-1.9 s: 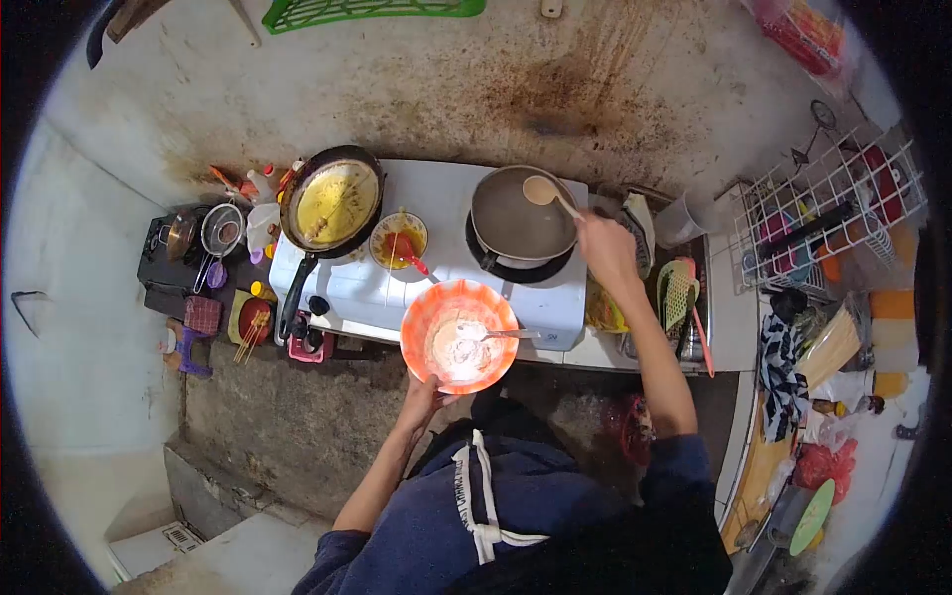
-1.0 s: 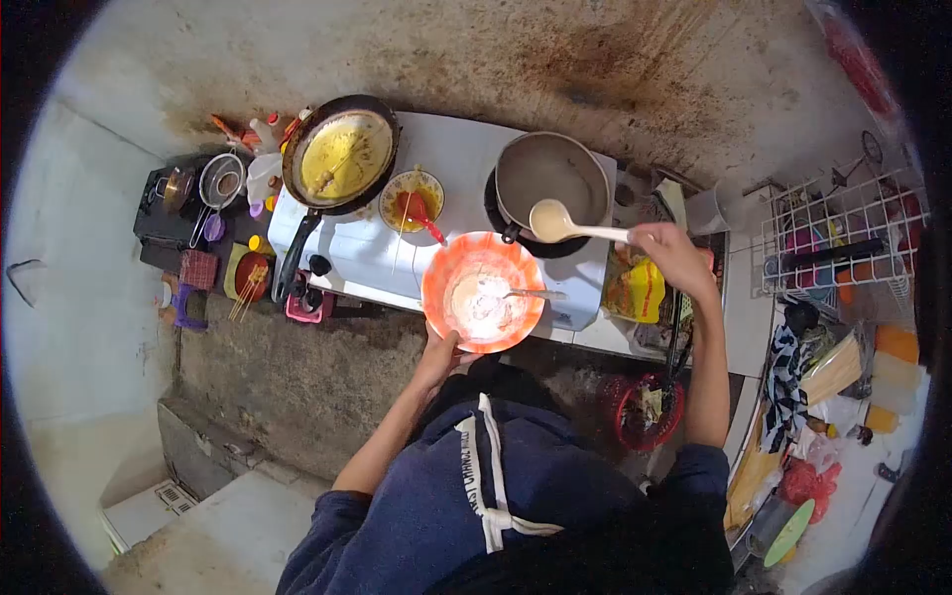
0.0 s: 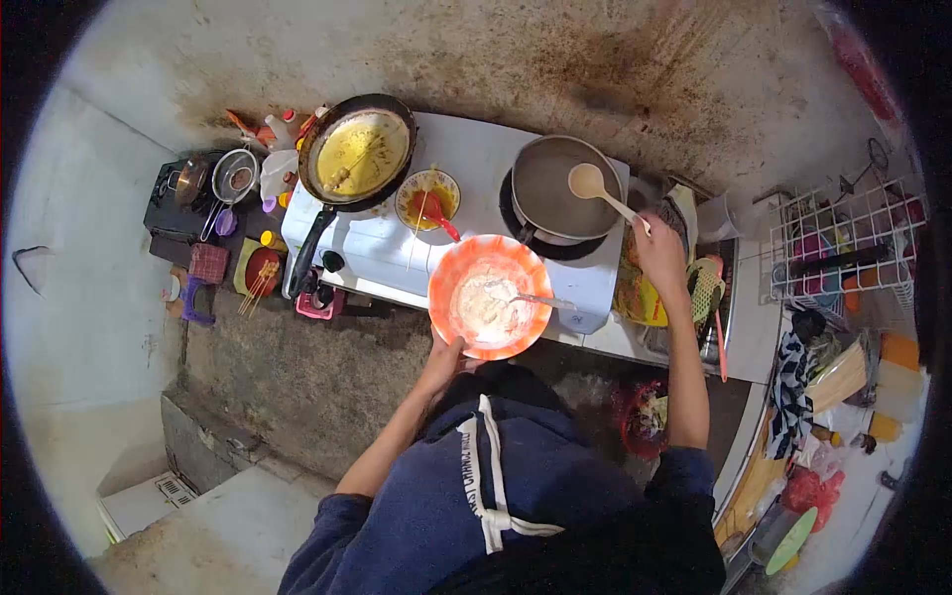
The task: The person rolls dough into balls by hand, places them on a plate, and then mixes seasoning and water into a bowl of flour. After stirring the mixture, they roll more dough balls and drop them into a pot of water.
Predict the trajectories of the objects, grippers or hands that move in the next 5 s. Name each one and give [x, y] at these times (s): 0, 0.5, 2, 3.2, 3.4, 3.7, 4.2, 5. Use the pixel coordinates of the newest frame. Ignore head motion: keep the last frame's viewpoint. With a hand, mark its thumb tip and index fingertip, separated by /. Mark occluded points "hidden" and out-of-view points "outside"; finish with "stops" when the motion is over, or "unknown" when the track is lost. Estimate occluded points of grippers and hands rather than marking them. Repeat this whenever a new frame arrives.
orange and white bowl: [489, 297] [479, 310] [490, 347] [741, 500] [769, 501] [776, 482] [779, 487] hidden
cream plastic ladle: [608, 198] [599, 203] [699, 331] [669, 334] stops
metal spoon: [533, 299] [533, 299] [533, 299] [758, 541] [789, 541] [792, 517] [799, 504] [794, 495]
left hand: [464, 337]/[447, 311] [454, 352]/[436, 325] [455, 380]/[454, 355] [719, 499]/[730, 474] [757, 495]/[761, 482] [774, 471]/[778, 455] [777, 469]/[801, 447] unknown
right hand: [638, 219]/[639, 217] [619, 226]/[623, 225] [704, 374]/[698, 369] [726, 546]/[731, 542] [762, 536]/[765, 529] [780, 516]/[783, 509] [786, 513]/[786, 509] [779, 510]/[779, 505]

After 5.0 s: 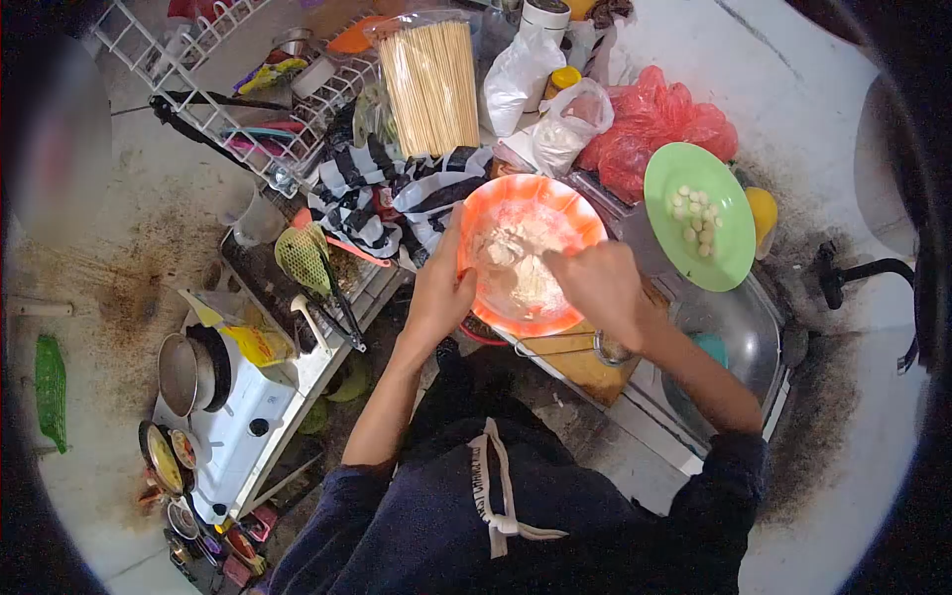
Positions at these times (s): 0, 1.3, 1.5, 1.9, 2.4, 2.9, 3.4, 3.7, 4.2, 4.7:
metal spoon: [530, 253] [576, 256] [582, 257] [542, 262] [542, 266] [544, 285] [564, 282] [533, 263] [532, 270] [566, 254]
right hand: [569, 274]/[565, 268] [623, 289]/[607, 268] [634, 298]/[622, 277] [572, 279]/[567, 275] [570, 283]/[567, 279] [584, 290]/[578, 290] [596, 278]/[594, 278] [570, 272]/[565, 264] [571, 287]/[563, 277] [615, 286]/[600, 265]

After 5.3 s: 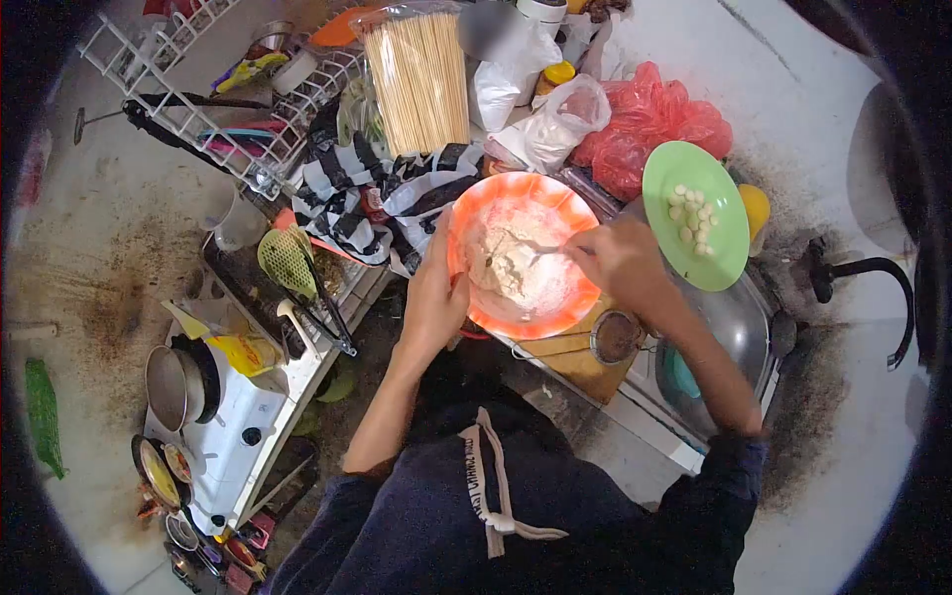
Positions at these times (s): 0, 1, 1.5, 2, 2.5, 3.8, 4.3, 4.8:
metal spoon: [549, 250] [572, 275] [575, 259] [567, 274] [567, 220] [540, 303] [556, 249] [552, 257]
right hand: [571, 243]/[579, 247] [610, 292]/[613, 293] [605, 282]/[605, 273] [601, 300]/[594, 291] [588, 238]/[589, 238] [592, 327]/[579, 312] [584, 270]/[578, 256] [578, 273]/[578, 268]

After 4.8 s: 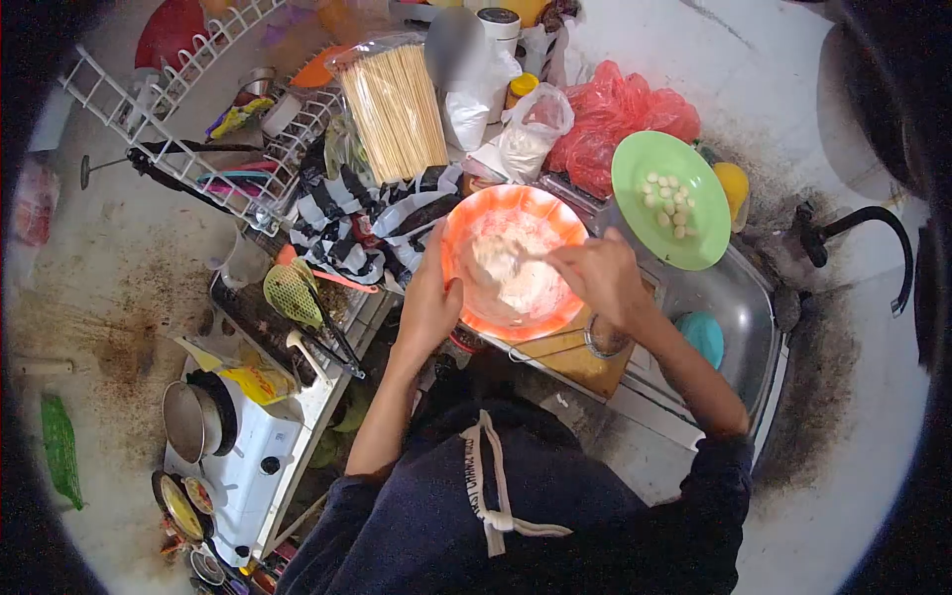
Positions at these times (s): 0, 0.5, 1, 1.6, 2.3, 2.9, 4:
metal spoon: [531, 257] [554, 297] [534, 295] [561, 287] [556, 240] [554, 277] [548, 274]
right hand: [557, 269]/[558, 265] [595, 312]/[590, 301] [582, 310]/[574, 302] [603, 303]/[590, 294] [583, 263]/[569, 250] [591, 301]/[586, 288] [578, 289]/[571, 277]

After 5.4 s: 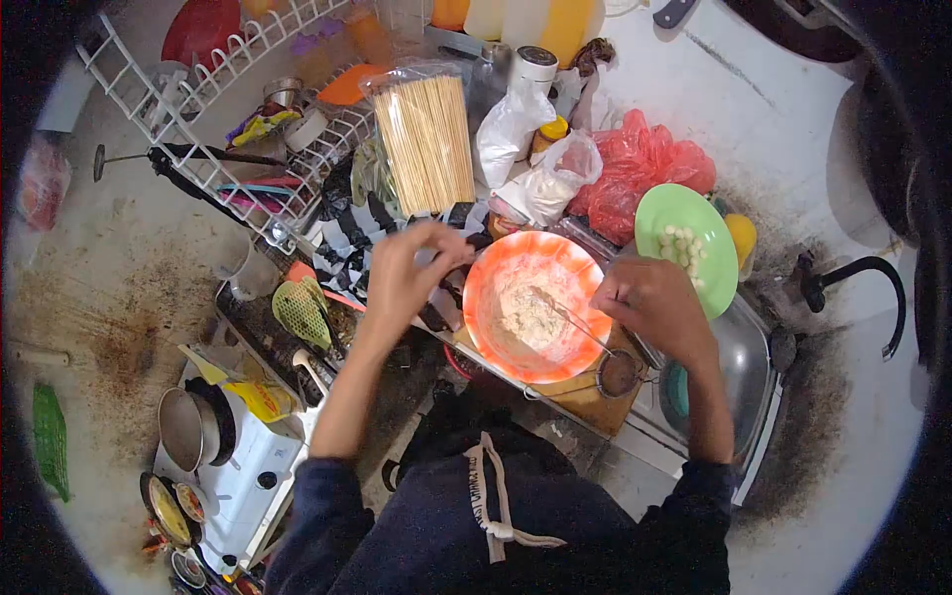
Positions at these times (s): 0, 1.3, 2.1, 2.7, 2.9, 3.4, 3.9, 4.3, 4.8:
red seasoning packet: hidden [685, 210] [755, 260] [761, 259] [768, 300] [698, 358] [668, 373] [694, 369] [655, 353]
left hand: [463, 249]/[458, 234] [650, 180]/[644, 178] [713, 210]/[711, 188] [660, 211]/[657, 172] [666, 230]/[665, 175] [665, 374]/[675, 336] [632, 369]/[627, 362] [661, 363]/[660, 353] [635, 338]/[636, 333]
right hand: [600, 310]/[612, 300] [666, 304]/[679, 286] [758, 263]/[749, 257] [756, 268]/[745, 258] [762, 312]/[757, 296] [676, 373]/[677, 352] [655, 390]/[647, 374] [664, 393]/[658, 378] [691, 394]/[688, 381]

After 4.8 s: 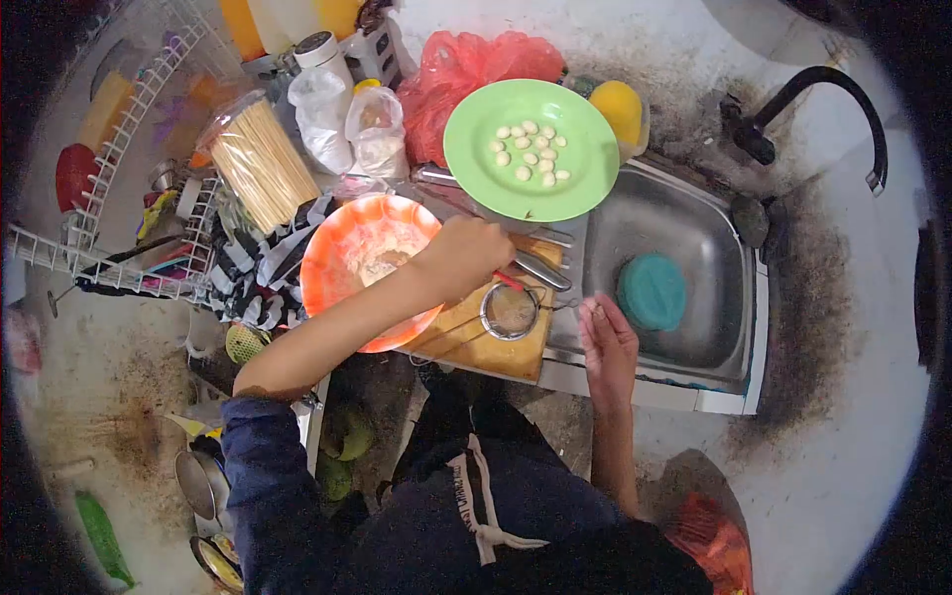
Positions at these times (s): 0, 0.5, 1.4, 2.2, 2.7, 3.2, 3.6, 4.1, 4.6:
red seasoning packet: [507, 278] [511, 298] [495, 288] stops
left hand: [490, 268]/[490, 262] [523, 289]/[519, 275] [652, 302]/[655, 259] [603, 236]/[660, 221] [586, 237]/[652, 216] [606, 292]/[621, 257] [618, 311]/[614, 278] [636, 301]/[633, 254] [596, 320]/[611, 285]
right hand: [599, 311]/[596, 295] [602, 307]/[590, 296] [672, 306]/[670, 257] [589, 315]/[640, 275] [584, 322]/[629, 262] [610, 288]/[639, 231] [636, 297]/[653, 234] [635, 280]/[653, 242] [601, 179]/[605, 171]

